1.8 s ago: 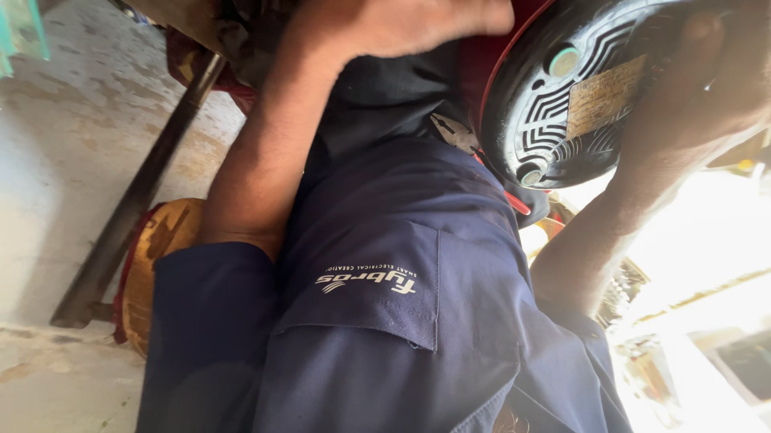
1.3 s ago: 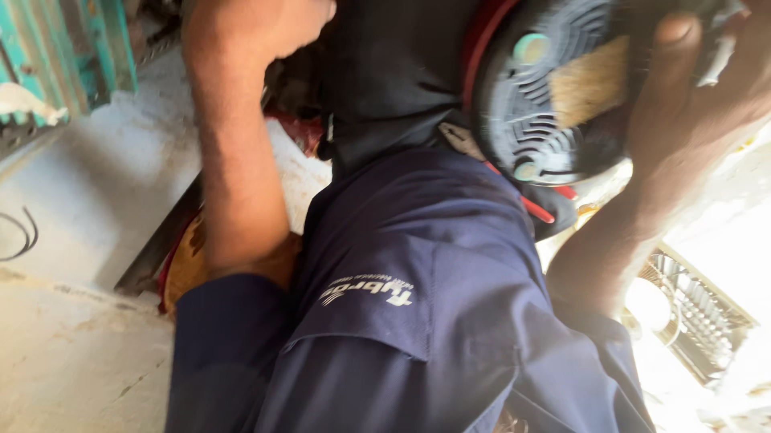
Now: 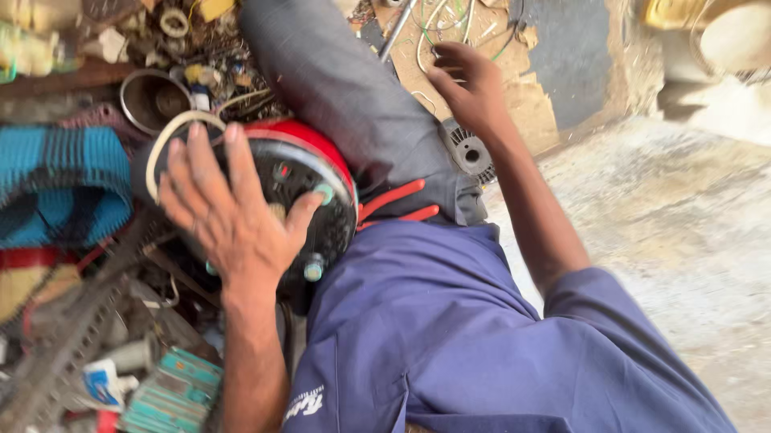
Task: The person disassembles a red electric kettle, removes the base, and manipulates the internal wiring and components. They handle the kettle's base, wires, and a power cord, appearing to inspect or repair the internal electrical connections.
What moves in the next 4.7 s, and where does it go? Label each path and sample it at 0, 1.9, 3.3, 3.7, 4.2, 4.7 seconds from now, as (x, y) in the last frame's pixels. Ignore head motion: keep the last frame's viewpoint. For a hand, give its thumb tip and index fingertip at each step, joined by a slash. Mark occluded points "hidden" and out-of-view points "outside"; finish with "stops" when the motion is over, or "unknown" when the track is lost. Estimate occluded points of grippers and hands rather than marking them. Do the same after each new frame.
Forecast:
red and black electric kettle body: (279, 204) (252, 236) (234, 263) (198, 319) (201, 332) (197, 339)
white power cord with plug: (169, 130) (223, 156) (181, 170) (221, 205) (266, 163) (275, 194)
left hand: (318, 194)/(231, 130) (286, 261)/(213, 207) (212, 267)/(176, 214) (155, 316)/(135, 280) (152, 336)/(139, 296) (153, 341)/(137, 301)
right hand: (426, 67)/(431, 39) outside/(276, 29) (274, 205)/(253, 180) (222, 191)/(222, 188) (300, 158)/(296, 150) (293, 191)/(285, 190)

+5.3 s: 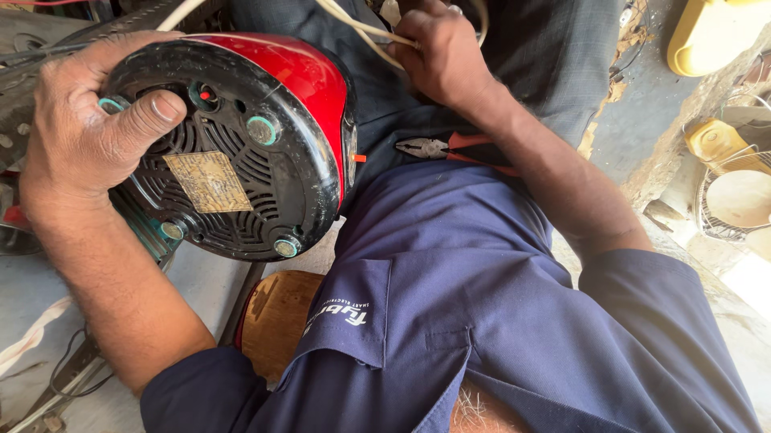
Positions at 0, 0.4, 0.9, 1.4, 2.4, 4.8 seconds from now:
red and black electric kettle body: (231, 144) (234, 145) (234, 143) (231, 148) (226, 148) (222, 81)
white power cord with plug: (379, 36) (369, 63) (378, 63) (372, 81) (365, 57) hidden
left hand: (188, 110)/(174, 46) (191, 115)/(171, 48) (191, 115)/(171, 54) (185, 122)/(172, 56) (182, 121)/(168, 54) (132, 26)/outside
right hand: (394, 53)/(402, 34) (408, 84)/(398, 67) (416, 114)/(399, 76) (426, 121)/(407, 98) (389, 86)/(387, 76) unknown

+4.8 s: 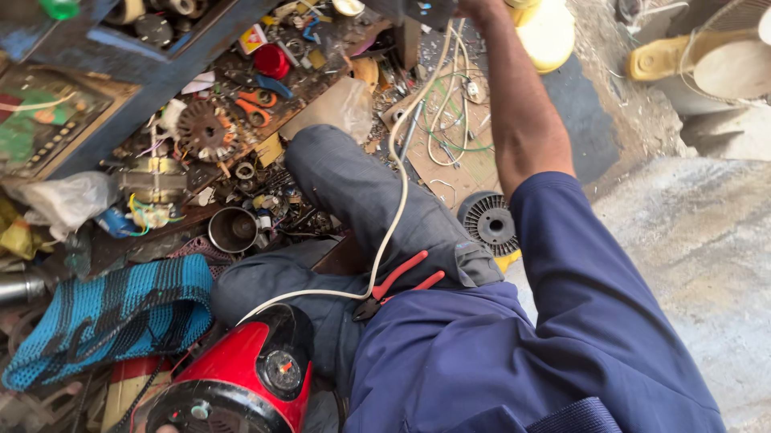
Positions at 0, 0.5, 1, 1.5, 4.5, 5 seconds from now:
red and black electric kettle body: (241, 382) (246, 382) (252, 366) (250, 381) (498, 111) (483, 63)
left hand: (176, 402)/(168, 375) (188, 395)/(180, 366) (185, 383)/(178, 353) (199, 391)/(191, 353) unknown

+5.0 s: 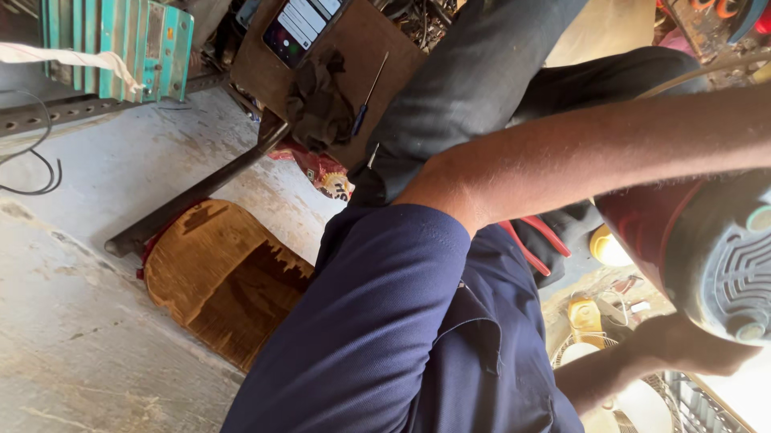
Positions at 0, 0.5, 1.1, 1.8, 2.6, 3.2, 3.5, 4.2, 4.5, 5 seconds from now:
red and black electric kettle body: (705, 247) (712, 213) (643, 151) (653, 104) (598, 52) (639, 100) (634, 101) (632, 127) (641, 125) (635, 108)
right hand: (728, 303)/(753, 306) (704, 293)/(723, 279) (646, 251)/(621, 242) (616, 218)/(616, 215) (608, 184)/(576, 179) (599, 205)/(596, 200) (584, 222)/(608, 214) (599, 213)/(580, 222) (605, 216)/(576, 226) (591, 211)/(571, 214)

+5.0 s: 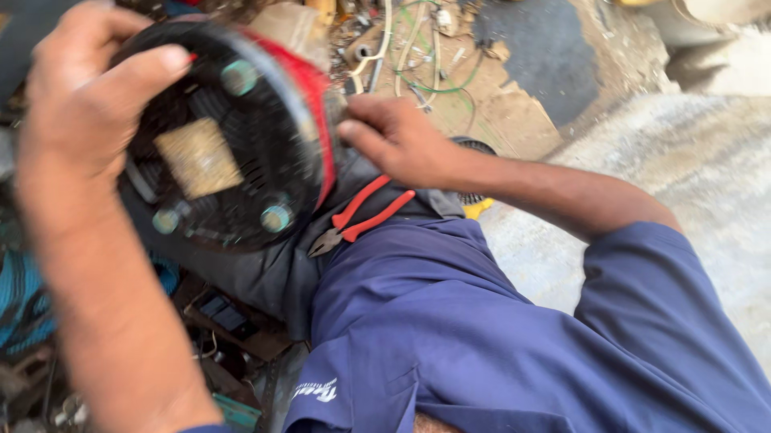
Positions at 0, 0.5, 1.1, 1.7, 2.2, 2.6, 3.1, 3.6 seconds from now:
red and black electric kettle body: (223, 135) (217, 156) (225, 139) (231, 133) (242, 130) (251, 115) (251, 103) (256, 111)
left hand: (170, 66)/(157, 42) (134, 109)/(130, 77) (126, 114)/(136, 86) (150, 70)/(160, 53) (174, 57)/(167, 31) (211, 35)/(194, 22) (207, 13)/(185, 6) (206, 25)/(187, 18)
right hand: (346, 129)/(359, 136) (313, 156)/(322, 160) (315, 160)/(325, 148) (319, 130)/(327, 144) (337, 127)/(351, 141) (357, 106)/(363, 115) (364, 93)/(357, 78) (372, 89)/(383, 99)

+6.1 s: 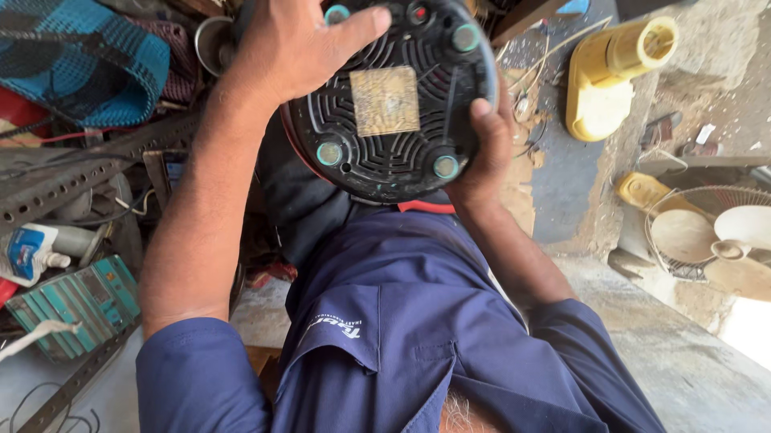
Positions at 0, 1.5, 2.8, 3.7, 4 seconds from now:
red and black electric kettle body: (392, 96) (391, 89) (379, 89) (374, 90) (371, 84)
right hand: (484, 109)/(475, 49) (442, 95)/(457, 56) (449, 126)/(459, 100) (442, 128)/(455, 102) (443, 124)/(455, 98)

